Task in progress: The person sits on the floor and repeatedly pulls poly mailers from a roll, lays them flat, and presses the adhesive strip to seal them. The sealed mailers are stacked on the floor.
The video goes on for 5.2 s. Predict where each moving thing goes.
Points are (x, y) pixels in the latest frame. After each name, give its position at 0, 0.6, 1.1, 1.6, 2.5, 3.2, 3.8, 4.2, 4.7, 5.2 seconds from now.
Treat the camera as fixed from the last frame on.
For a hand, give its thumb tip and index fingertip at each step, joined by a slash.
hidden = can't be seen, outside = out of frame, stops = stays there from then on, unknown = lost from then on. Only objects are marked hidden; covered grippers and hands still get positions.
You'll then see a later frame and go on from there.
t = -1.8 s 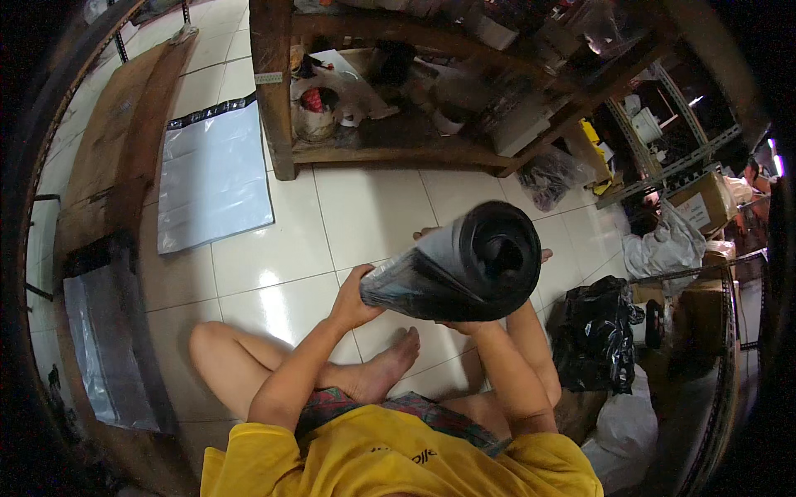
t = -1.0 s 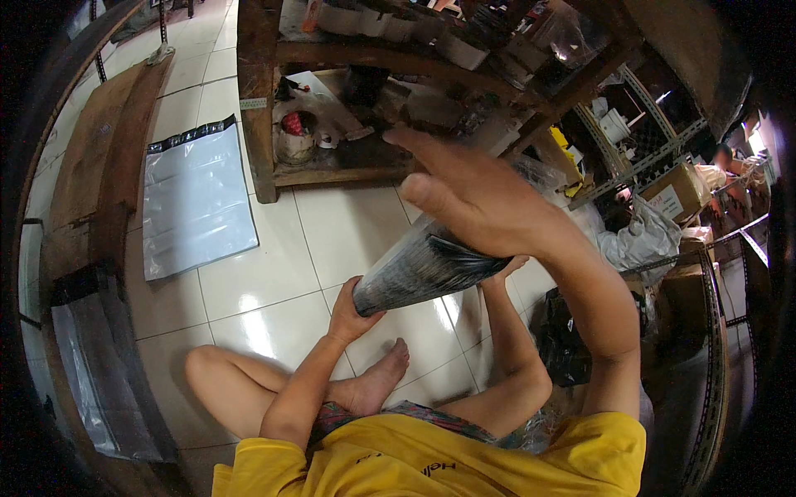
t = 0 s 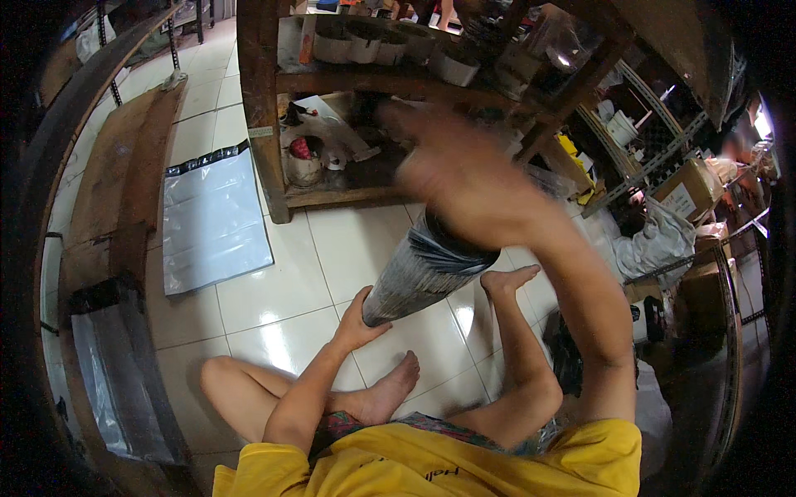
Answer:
bundle of pale blue-grey poly mailers with black strip: (420, 267) (412, 280) (403, 271) (417, 281) (437, 267) (443, 275) (459, 280) (453, 288) (452, 287) (445, 290)
left hand: (390, 325)/(372, 288) (392, 325)/(369, 285) (393, 327)/(372, 293) (393, 328)/(370, 292) (397, 326)/(375, 296) (397, 332)/(375, 301) (403, 331)/(381, 300) stops
right hand: (388, 174)/(388, 121) (406, 206)/(397, 140) (387, 198)/(382, 148) (386, 224)/(378, 165) (469, 314)/(478, 196) (467, 293)/(477, 228) (486, 228)/(478, 200) (489, 232)/(487, 215) (490, 229)/(495, 216) (451, 213)/(450, 162)

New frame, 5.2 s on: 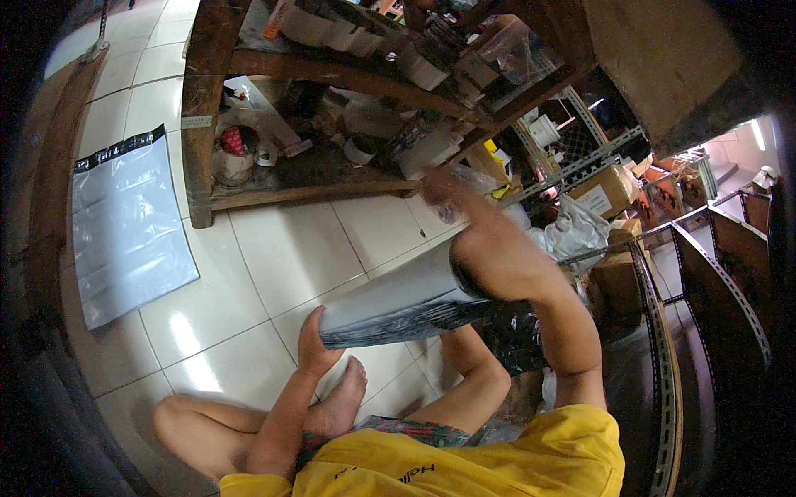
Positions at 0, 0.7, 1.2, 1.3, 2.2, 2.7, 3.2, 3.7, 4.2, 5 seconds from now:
bundle of pale blue-grey poly mailers with black strip: (400, 302) (400, 304) (399, 302) (413, 295) (425, 297) (393, 294) (394, 300) (389, 270) (372, 249) (332, 315)
left hand: (345, 341)/(319, 308) (343, 340)/(322, 307) (342, 343)/(324, 306) (342, 342)/(323, 306) (344, 343)/(328, 306) (339, 341)/(323, 306) (337, 339)/(323, 305) (330, 336)/(320, 312) (344, 340)/(327, 321) (341, 368)/(315, 351)
right hand: (443, 241)/(435, 182) (438, 271)/(419, 190) (456, 248)/(436, 186) (453, 252)/(434, 188) (456, 258)/(440, 191) (463, 255)/(446, 174) (460, 250)/(453, 177) (406, 304)/(402, 270) (377, 268)/(367, 258) (335, 333)/(338, 320)

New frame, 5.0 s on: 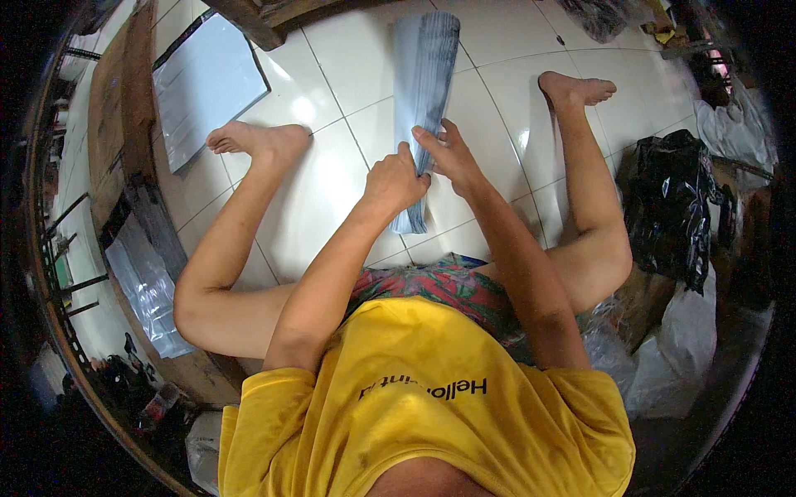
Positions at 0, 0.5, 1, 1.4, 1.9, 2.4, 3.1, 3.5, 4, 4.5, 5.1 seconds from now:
bundle of pale blue-grey poly mailers with black strip: (420, 112) (434, 123) (431, 127) (412, 130) (397, 131) (426, 127) (428, 121) stops
left hand: (426, 179)/(399, 156) (445, 177)/(428, 133) (420, 173)/(402, 130) (376, 155)/(356, 119) (321, 134)/(311, 131) (360, 157)/(344, 143) (362, 154)/(352, 147) (364, 153)/(354, 149) (354, 104)/(341, 106) (358, 99)/(346, 104) (345, 79)/(340, 81)
right hand: (414, 129)/(436, 123) (450, 136)/(459, 135) (457, 156)/(468, 150) (457, 155)/(472, 148) (462, 154)/(473, 146) (513, 128)/(513, 112) (516, 112)/(513, 109) (519, 113)/(518, 105) (499, 76)/(500, 75) (504, 76)/(507, 76) (488, 51)/(497, 51)

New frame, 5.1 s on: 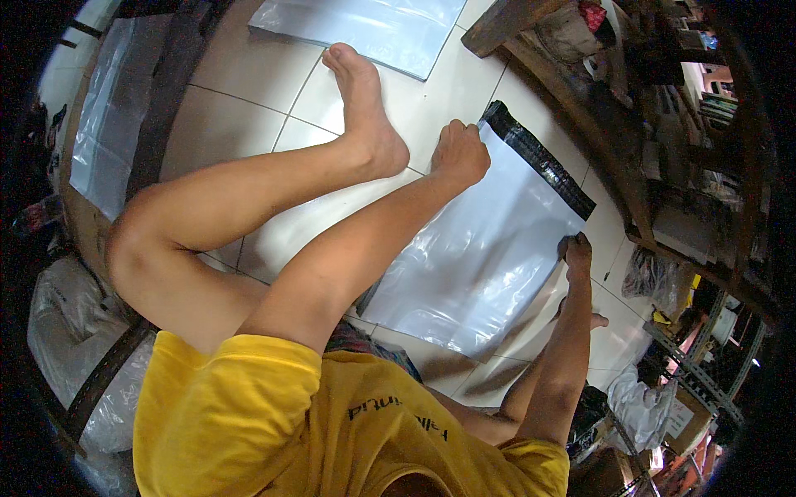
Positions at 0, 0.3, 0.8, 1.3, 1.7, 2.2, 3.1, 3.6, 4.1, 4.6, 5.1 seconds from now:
left hand: (478, 147)/(470, 138) (481, 149)/(472, 137) (483, 149)/(469, 132) (474, 156)/(453, 143) (404, 236)/(396, 229) (397, 248)/(385, 241) (384, 282)/(375, 270) (388, 288)/(380, 270) (391, 291)/(383, 273) (385, 295)/(378, 272) (407, 327)/(436, 300)
right hand: (566, 232)/(570, 239) (568, 233)/(571, 243) (569, 233)/(570, 239) (564, 242)/(563, 244) (532, 283)/(531, 282) (524, 292)/(526, 296) (507, 312)/(514, 313) (506, 316)/(509, 315) (508, 318)/(514, 316) (503, 318)/(509, 319) (466, 306)/(480, 279)

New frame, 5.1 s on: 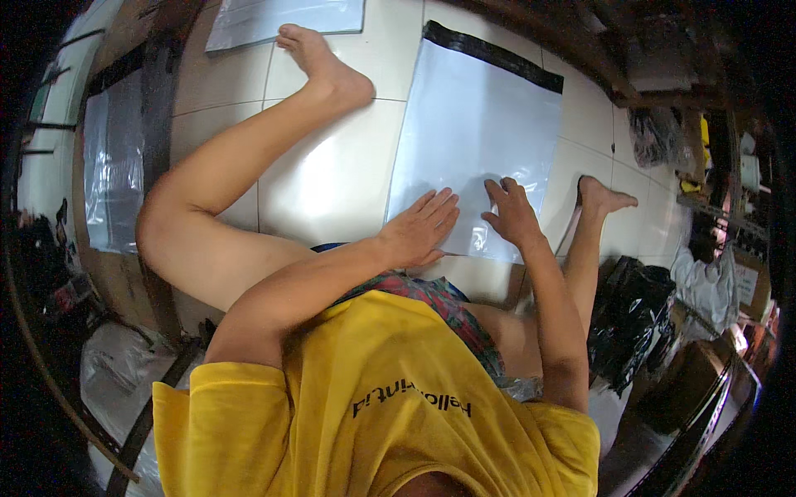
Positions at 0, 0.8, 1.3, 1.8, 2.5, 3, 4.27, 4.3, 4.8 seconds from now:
left hand: (437, 251)/(453, 211) (418, 258)/(427, 235) (398, 254)/(417, 220) (430, 258)/(453, 228) (433, 267)/(454, 245) (432, 268)/(455, 244) (524, 178)/(544, 164) (529, 166)/(549, 152) (537, 145)/(556, 132)
right hand: (489, 216)/(490, 184) (416, 236)/(434, 199) (491, 241)/(509, 213) (496, 240)/(513, 213) (415, 221)/(393, 185) (428, 95)/(415, 61) (454, 218)/(484, 197) (455, 219)/(485, 198) (486, 219)/(521, 214)

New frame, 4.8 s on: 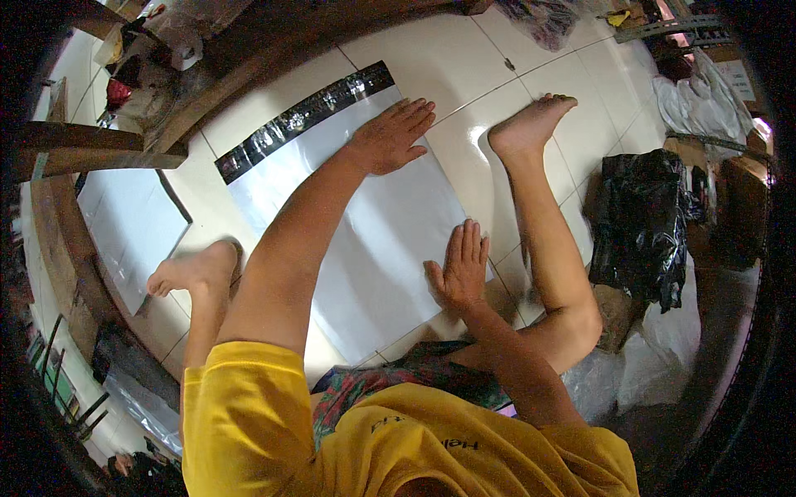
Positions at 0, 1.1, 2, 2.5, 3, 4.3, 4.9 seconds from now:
bundle of pale blue-grey poly mailers with black strip: (363, 211) (363, 211) (363, 211) (362, 215) (363, 218) (358, 176) (345, 172)
left hand: (422, 147)/(430, 113) (429, 209)/(447, 167) (327, 120)/(328, 91) (302, 123)/(294, 100) (315, 113)/(306, 99) (254, 217)/(243, 211) (244, 201)/(227, 197)
right hand: (429, 261)/(460, 227) (432, 263)/(462, 226) (459, 268)/(493, 249) (437, 299)/(437, 300) (433, 301)/(438, 296) (456, 123)/(464, 118) (443, 109)/(461, 95)

